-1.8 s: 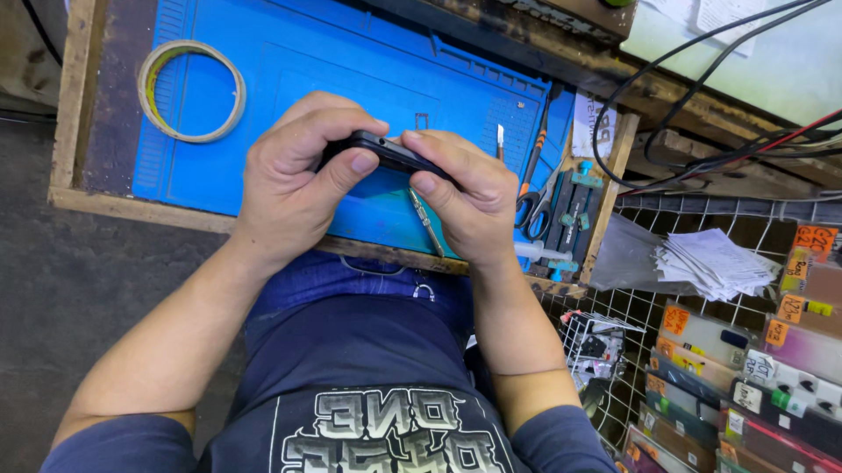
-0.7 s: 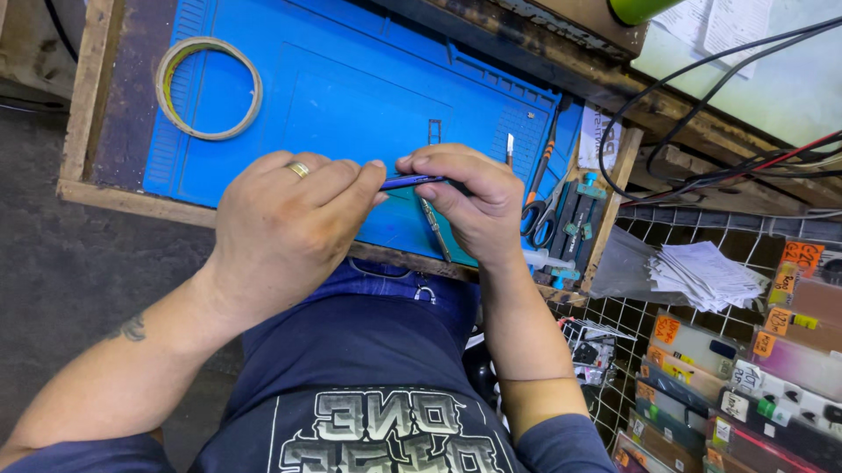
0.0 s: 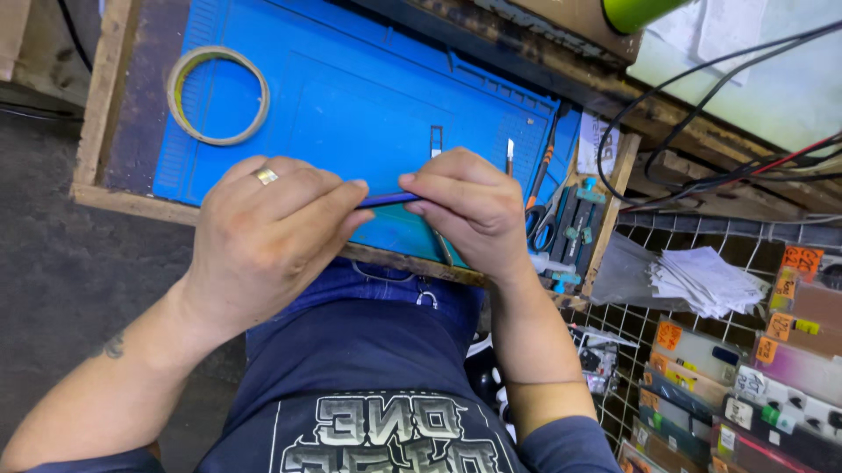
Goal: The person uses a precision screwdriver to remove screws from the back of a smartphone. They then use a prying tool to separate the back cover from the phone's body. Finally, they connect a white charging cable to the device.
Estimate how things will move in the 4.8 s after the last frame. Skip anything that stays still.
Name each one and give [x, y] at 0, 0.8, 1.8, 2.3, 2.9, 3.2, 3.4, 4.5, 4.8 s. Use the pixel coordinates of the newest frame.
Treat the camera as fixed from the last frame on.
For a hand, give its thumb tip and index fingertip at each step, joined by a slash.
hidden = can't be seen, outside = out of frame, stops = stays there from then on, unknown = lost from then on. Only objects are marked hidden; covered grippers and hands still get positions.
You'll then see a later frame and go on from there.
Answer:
black smartphone with blue edges: [382, 200] [371, 169] [377, 180] [378, 181] [373, 183] [338, 181] [324, 188] stops
left hand: [361, 220]/[355, 193] [344, 201]/[327, 166] [352, 199]/[349, 178] [339, 204]/[334, 179] [328, 216]/[315, 184] [288, 208]/[310, 182] [280, 212]/[305, 188] stops
right hand: [412, 205]/[412, 178] [403, 186]/[402, 167] [412, 187]/[411, 151] [448, 183]/[446, 157] [460, 168]/[458, 145] [398, 189]/[375, 170] [379, 200]/[337, 188] [389, 197]/[339, 185] [388, 197]/[340, 187]

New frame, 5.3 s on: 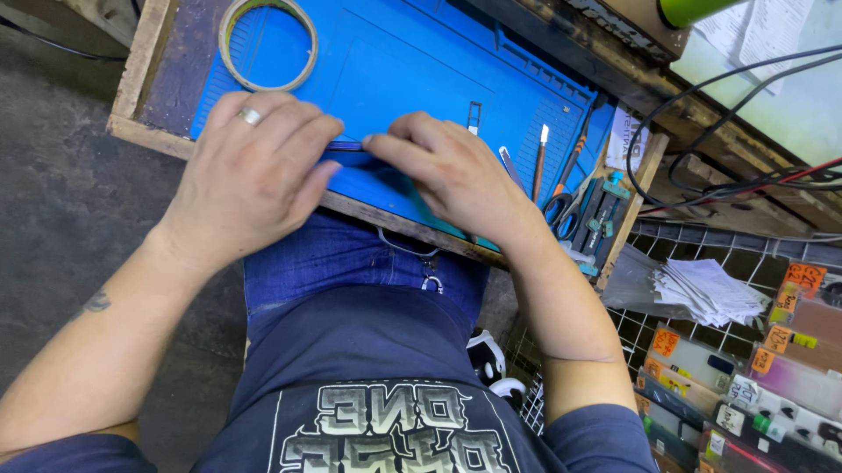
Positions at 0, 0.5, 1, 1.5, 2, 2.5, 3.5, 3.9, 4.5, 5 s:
black smartphone with blue edges: [349, 150] [369, 129] [362, 115] [367, 107] [354, 100] [337, 102] [351, 106] [338, 120] [363, 119] [423, 99]
small SIM card tray: [474, 116] [473, 114] [486, 108] [439, 156] [431, 173] [432, 161] [454, 155] hidden hidden hidden
left hand: [324, 170]/[332, 135] [343, 128]/[345, 95] [359, 121]/[341, 90] [363, 122]/[380, 60] [365, 123]/[343, 44] [366, 116]/[327, 54] [381, 127]/[339, 85] [363, 130]/[326, 81] [370, 141]/[348, 86] [420, 114]/[400, 44]
right hand: [407, 170]/[372, 135] [457, 124]/[468, 78] [470, 110]/[485, 78] [428, 166]/[464, 147] [415, 172]/[449, 159] [419, 137]/[456, 128] [446, 139]/[479, 130] [389, 183]/[421, 151] [469, 455]/[448, 443] [357, 308]/[324, 292]

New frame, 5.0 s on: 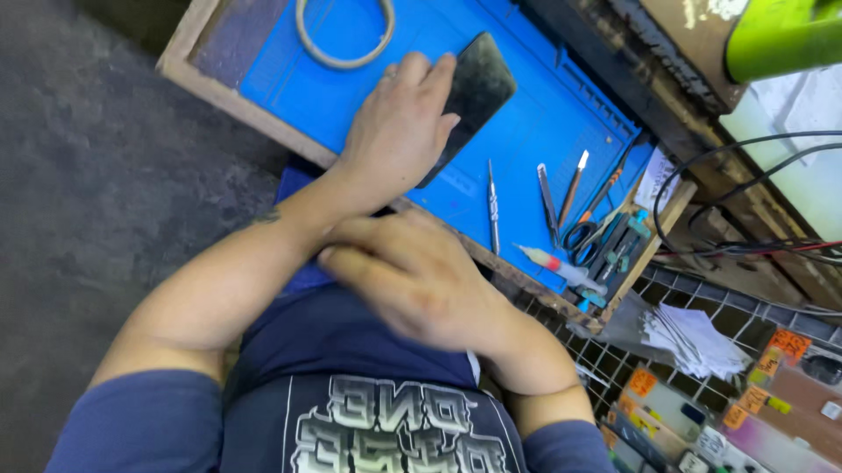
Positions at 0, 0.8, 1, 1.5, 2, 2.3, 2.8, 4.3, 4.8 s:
black smartphone with blue edges: [467, 102] [444, 113] [444, 113] [444, 113] [444, 113] [444, 113] [444, 113] [447, 97] [370, 122]
white charging cable with orange-tipped plug: hidden hidden hidden outside [85, 126] [281, 143] [380, 105] [400, 204] [394, 193]
plain white cable: hidden hidden hidden outside [99, 168] [313, 160] [405, 124] [317, 216] [317, 216]
thin black cable: hidden hidden hidden hidden hidden hidden [403, 130] [375, 240] [375, 240]
left hand: [461, 117]/[457, 43] outside outside outside [104, 67]/[122, 95] [271, 110]/[278, 77] outside [415, 148]/[436, 17] [350, 146]/[355, 70]
right hand: [367, 297]/[340, 276] [423, 242]/[428, 230] [414, 249]/[420, 236] [413, 261]/[415, 246] [411, 247]/[419, 229] [359, 275]/[335, 195] [521, 187]/[441, 160] [455, 198]/[462, 184] [442, 193]/[456, 172]

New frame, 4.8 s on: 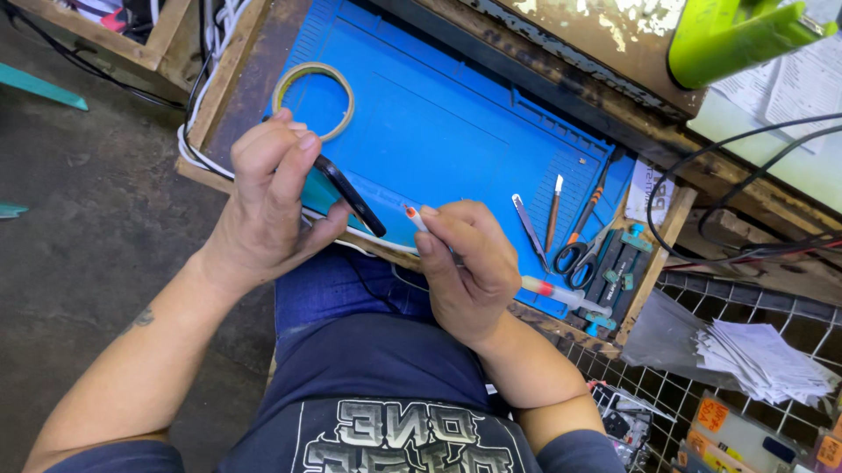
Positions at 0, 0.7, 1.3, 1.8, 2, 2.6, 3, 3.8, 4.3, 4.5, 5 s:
black smartphone with blue edges: [335, 184] [334, 214] [308, 194] [306, 191] [303, 193] [286, 231] [289, 250] [278, 241] [285, 233] [285, 222] [292, 225]
white charging cable with orange-tipped plug: [375, 240] [357, 230] [370, 251] [358, 278] [358, 285] [350, 205] [344, 189] [350, 185] [365, 185] [368, 178] [378, 181]
left hand: [343, 203]/[316, 145] [336, 242]/[324, 158] [316, 213]/[310, 152] [280, 189]/[308, 156] [278, 194]/[302, 158] [277, 275]/[297, 166] [273, 294]/[314, 191] [288, 290]/[296, 224] [293, 277]/[301, 221] [293, 267]/[301, 212] [303, 266]/[314, 220]
right hand: [421, 234]/[427, 214] [399, 242]/[393, 227] [407, 225]/[405, 207] [395, 225]/[383, 208] [397, 228]/[380, 213] [399, 234]/[401, 218] [375, 263]/[356, 251] [374, 247]/[372, 231] [389, 246]/[389, 199] [404, 232]/[403, 196] [400, 221]/[397, 210]

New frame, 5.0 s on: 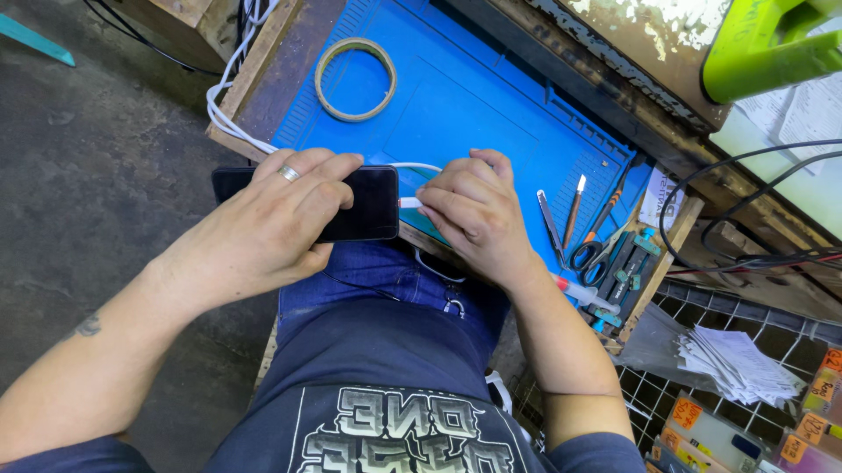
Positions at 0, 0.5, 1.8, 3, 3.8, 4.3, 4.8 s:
black smartphone with blue edges: [316, 204] [356, 136] [364, 76] [349, 63] [347, 62] [347, 62] [354, 66]
white charging cable with orange-tipped plug: [412, 166] [416, 89] [331, 134] stops
plain white cable: [325, 172] [325, 172] [325, 172] [325, 172] [325, 172] [323, 169] [280, 154]
left hand: [322, 247]/[340, 200] [363, 183]/[347, 109] [335, 109]/outside [334, 181]/[307, 82] [315, 199]/[260, 150] [373, 199]/[368, 188] [292, 170]/[287, 168]
right hand: [419, 209]/[418, 198] [460, 175]/[491, 118] [463, 170]/[482, 125] [343, 51]/[345, 18] [337, 32]/[338, 21] [341, 55]/[334, 3] [349, 65]/[350, 7]

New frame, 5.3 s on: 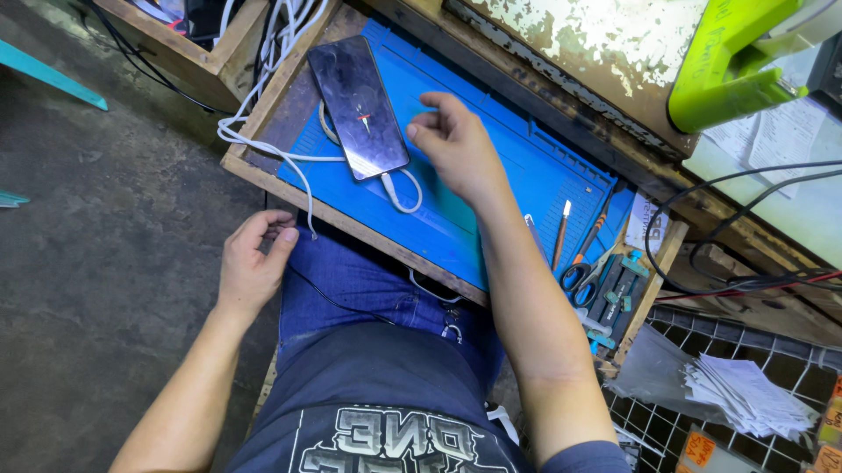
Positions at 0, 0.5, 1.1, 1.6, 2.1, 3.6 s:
black smartphone with blue edges: [358, 108] [358, 108] [358, 108] [358, 108] [358, 108] [378, 85]
white charging cable with orange-tipped plug: [325, 159] [325, 159] [325, 159] [325, 159] [325, 159] [338, 194]
left hand: [318, 196]/[309, 177] [363, 248]/[306, 192] [346, 272]/[313, 273] [336, 262]/[315, 268] [285, 157]/[273, 159] [388, 140]/[370, 10]
right hand: [375, 98]/[388, 55] [446, 302]/[443, 270] [440, 267]/[446, 241] [431, 259]/[438, 233] [435, 268]/[444, 234] [430, 236]/[430, 214]

